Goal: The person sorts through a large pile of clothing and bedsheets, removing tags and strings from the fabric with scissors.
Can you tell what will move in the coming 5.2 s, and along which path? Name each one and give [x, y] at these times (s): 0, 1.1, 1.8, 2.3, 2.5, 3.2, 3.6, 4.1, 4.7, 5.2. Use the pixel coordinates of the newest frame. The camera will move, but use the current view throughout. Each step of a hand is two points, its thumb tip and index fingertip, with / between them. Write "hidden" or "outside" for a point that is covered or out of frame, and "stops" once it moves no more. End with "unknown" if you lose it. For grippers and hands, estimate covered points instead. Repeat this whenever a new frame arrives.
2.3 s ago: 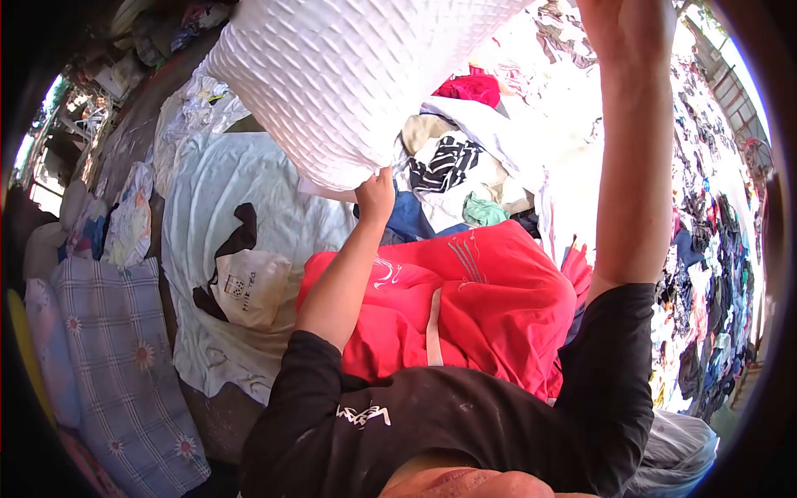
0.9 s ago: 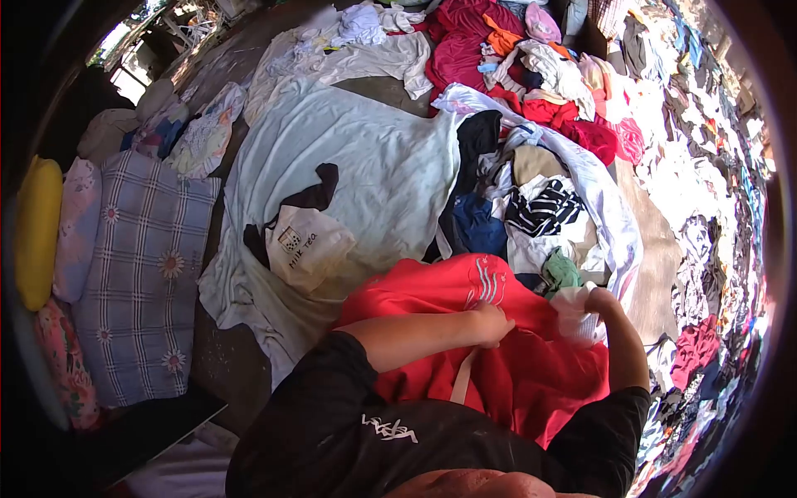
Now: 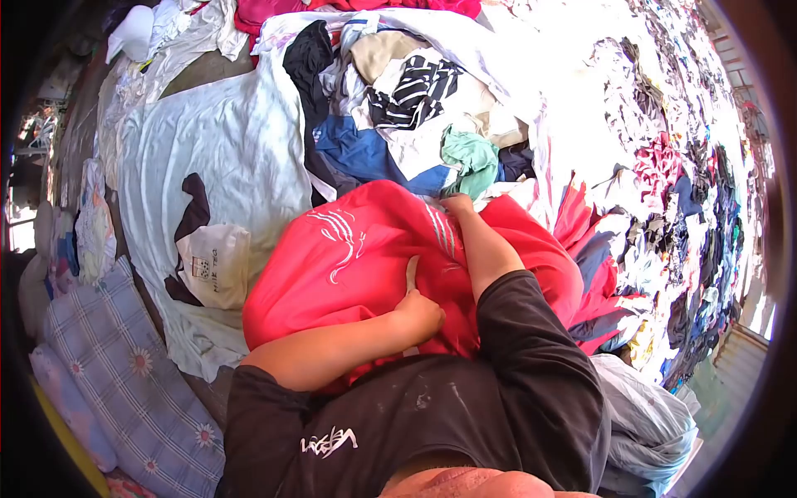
green cloth: [470, 162] [470, 172] [418, 282] [399, 151] [390, 92] outside stops
black and white striped garment: [413, 93] [413, 93] [413, 93] [413, 93] [413, 93] [404, 78] [462, 70] [413, 229] [698, 27] hidden
left hand: [429, 324]/[425, 321] [393, 185]/[381, 166] [413, 242]/[398, 224] [414, 320]/[411, 295] [425, 348]/[427, 337] [437, 270]/[434, 227] [406, 186]/[338, 138] [419, 201]/[419, 204] [441, 251]/[439, 221] [427, 278]/[431, 250]
right hand: [440, 199]/[449, 194] [529, 124]/[513, 93] [411, 259]/[409, 250] [462, 51]/[458, 47] [430, 132]/[431, 131] [427, 72]/[419, 72] [678, 97]/[639, 68] [435, 230]/[439, 168] [697, 122]/[694, 119] [437, 153]/[440, 156]

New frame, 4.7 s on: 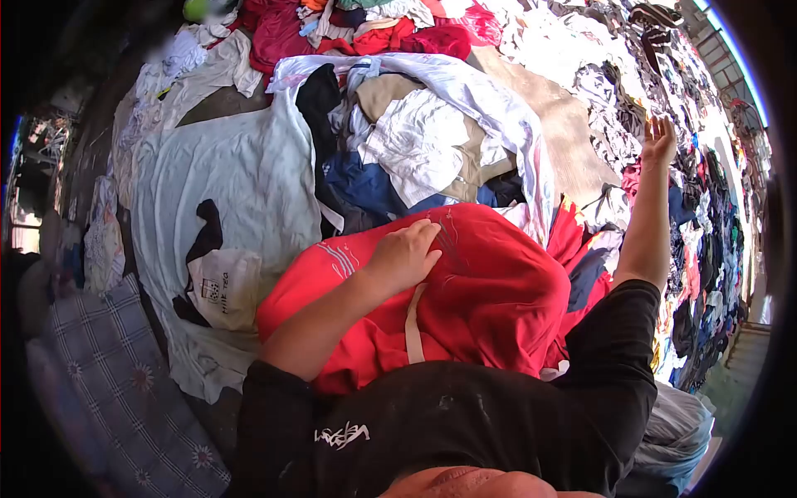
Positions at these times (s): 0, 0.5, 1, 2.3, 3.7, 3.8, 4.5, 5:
plain white garment: [417, 143] [417, 143] [422, 126] [393, 183] hidden hidden hidden hidden
beige hoodie with white lining: [386, 95] [386, 95] [386, 95] [386, 95] [422, 132] [429, 132] [452, 104] [436, 182]
left hand: [437, 251]/[434, 227] [426, 280]/[429, 256] [419, 255]/[414, 224] [372, 170]/[389, 162] [422, 300]/[434, 278] [422, 298]/[435, 276] [423, 248]/[418, 222] [380, 192]/[405, 201]
right hand: [662, 120]/[660, 119] [434, 183]/[437, 186] [420, 146]/[421, 151] [405, 226]/[413, 161] [428, 199]/[430, 190] [432, 203]/[433, 192] [484, 87]/[479, 84] [401, 237]/[400, 245]

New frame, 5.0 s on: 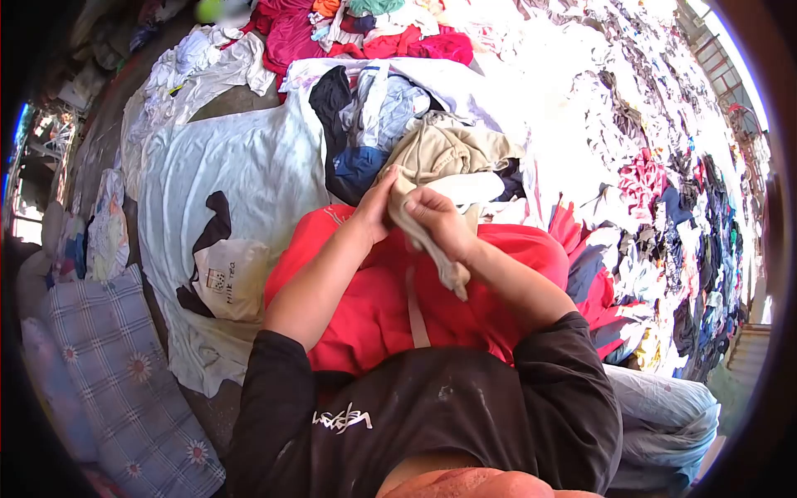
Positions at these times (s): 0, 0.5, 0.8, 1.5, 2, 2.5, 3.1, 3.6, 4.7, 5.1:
beige hoodie with white lining: [442, 168] [434, 207] [433, 214] [431, 218] [458, 316] [474, 130] [416, 130] [400, 134] [429, 106] [435, 143]
left hand: [395, 165]/[417, 176] [398, 194]/[404, 198] [409, 190]/[413, 190] [400, 270]/[408, 257] [415, 423]/[416, 410] [287, 41]/[325, 33] [390, 230]/[378, 220] [373, 225]/[360, 205] [222, 114]/[217, 129] [268, 178]/[267, 181]
right hand: [415, 199]/[413, 207] [408, 319]/[403, 312] [435, 222]/[432, 223] [454, 160]/[439, 163] [427, 296]/[405, 279] [658, 14]/[646, 8] [464, 190]/[471, 190] [461, 200]/[457, 205] [594, 119]/[593, 124] [568, 189]/[574, 191]

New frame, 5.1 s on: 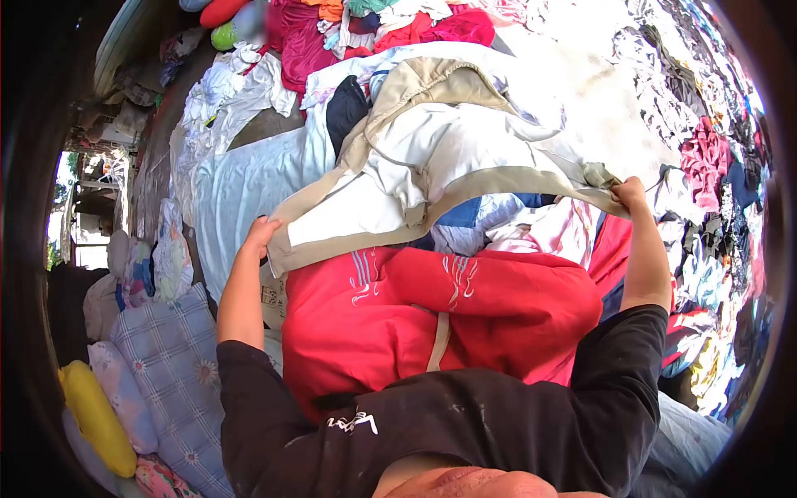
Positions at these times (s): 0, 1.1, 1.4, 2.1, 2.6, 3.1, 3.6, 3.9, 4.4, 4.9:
beige hoodie with white lining: [436, 162] [407, 212] [407, 206] [399, 222] [399, 226] [400, 235] [405, 176] [412, 187] [403, 193] [408, 196]
left hand: [280, 219]/[282, 220] [390, 228]/[399, 232] [385, 219]/[393, 220] [346, 202]/[360, 204] [342, 198]/[357, 197] [339, 184]/[353, 181] [412, 204]/[414, 204] [437, 246]/[448, 252] [419, 248]/[431, 243] [424, 246]/[428, 243]
right hand: [615, 188]/[623, 189] [404, 336]/[397, 325] [413, 332]/[409, 324] [419, 378]/[381, 368] [418, 368]/[405, 359] [419, 369]/[420, 364] [456, 250]/[455, 236] [450, 264]/[450, 254] [439, 280]/[430, 255] [468, 280]/[460, 263]

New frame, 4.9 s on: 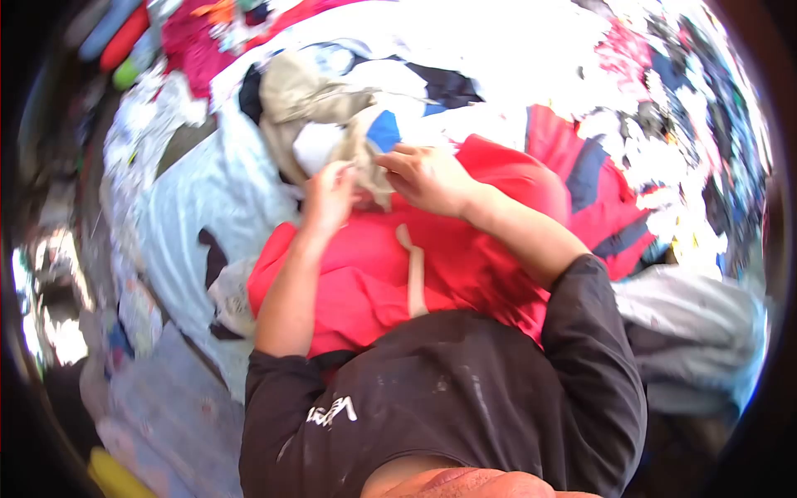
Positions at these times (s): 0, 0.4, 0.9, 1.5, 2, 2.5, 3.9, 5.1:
beige hoodie with white lining: [321, 124] [366, 142] [374, 144] [378, 136] [378, 132] [379, 132] [371, 144] [357, 144]
orange-handled scissors: hidden hidden hidden hidden hidden hidden [561, 392] [673, 323]
blue plastic basin: hidden [613, 369] [608, 365] [576, 348] stops
pale grey-blue patterned sheet: [687, 336] [687, 336] [687, 336] [687, 336] [668, 350] [684, 324] stops
left hand: [352, 172]/[356, 171] [371, 178]/[368, 183] [379, 191]/[375, 193] [385, 191]/[380, 193] [376, 192]/[371, 196] [386, 195]/[382, 197] [380, 201]/[374, 206] [382, 202]/[378, 207]
right hand: [402, 181]/[388, 166] [572, 300]/[574, 295] [599, 354]/[606, 353] [580, 318]/[582, 328] [610, 354]/[617, 359] [584, 354]/[588, 363] [559, 393]/[565, 393] [668, 312]/[675, 315]

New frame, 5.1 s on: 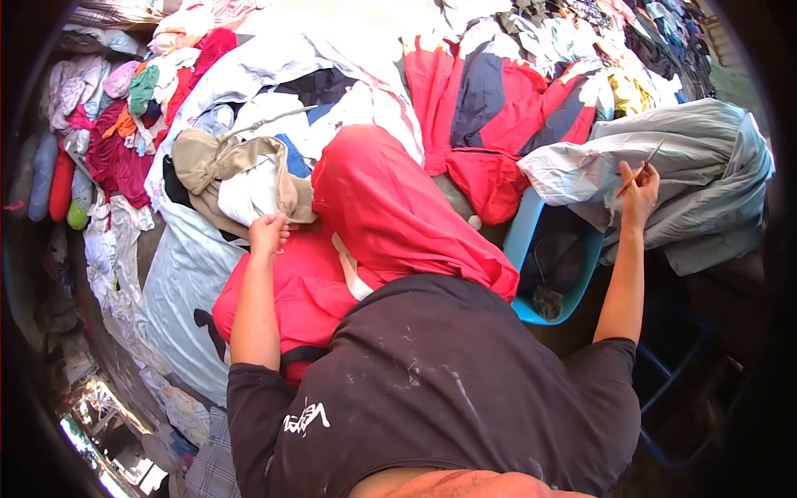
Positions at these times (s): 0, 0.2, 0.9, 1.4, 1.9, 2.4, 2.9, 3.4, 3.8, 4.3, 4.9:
beige hoodie with white lining: [240, 181] [235, 181] [215, 187] [195, 190] [196, 190] [202, 190] [207, 177] [205, 174] [205, 180] [209, 174] [218, 170]
orange-handled scissors: [639, 172] [635, 119] [265, 202] [265, 227] [271, 196] [267, 179] [280, 190] [268, 192] [265, 204] stops
left hand: [283, 214]/[284, 220] [281, 213]/[284, 216] [259, 212]/[260, 218] [226, 211]/[230, 212] [225, 212]/[229, 214] [261, 208]/[261, 217] [265, 211]/[263, 214] [267, 212]/[263, 212] [265, 217]/[271, 220] [260, 217]/[268, 214] [261, 212]/[269, 209]
right hand: [624, 164]/[637, 163] [621, 112]/[634, 106] [259, 202]/[262, 197] [255, 234]/[265, 234] [269, 212]/[266, 206] [257, 193]/[262, 182] [271, 200]/[271, 190] [267, 206]/[264, 193] [265, 213]/[260, 197] [264, 219]/[257, 198] [266, 207]/[264, 195]

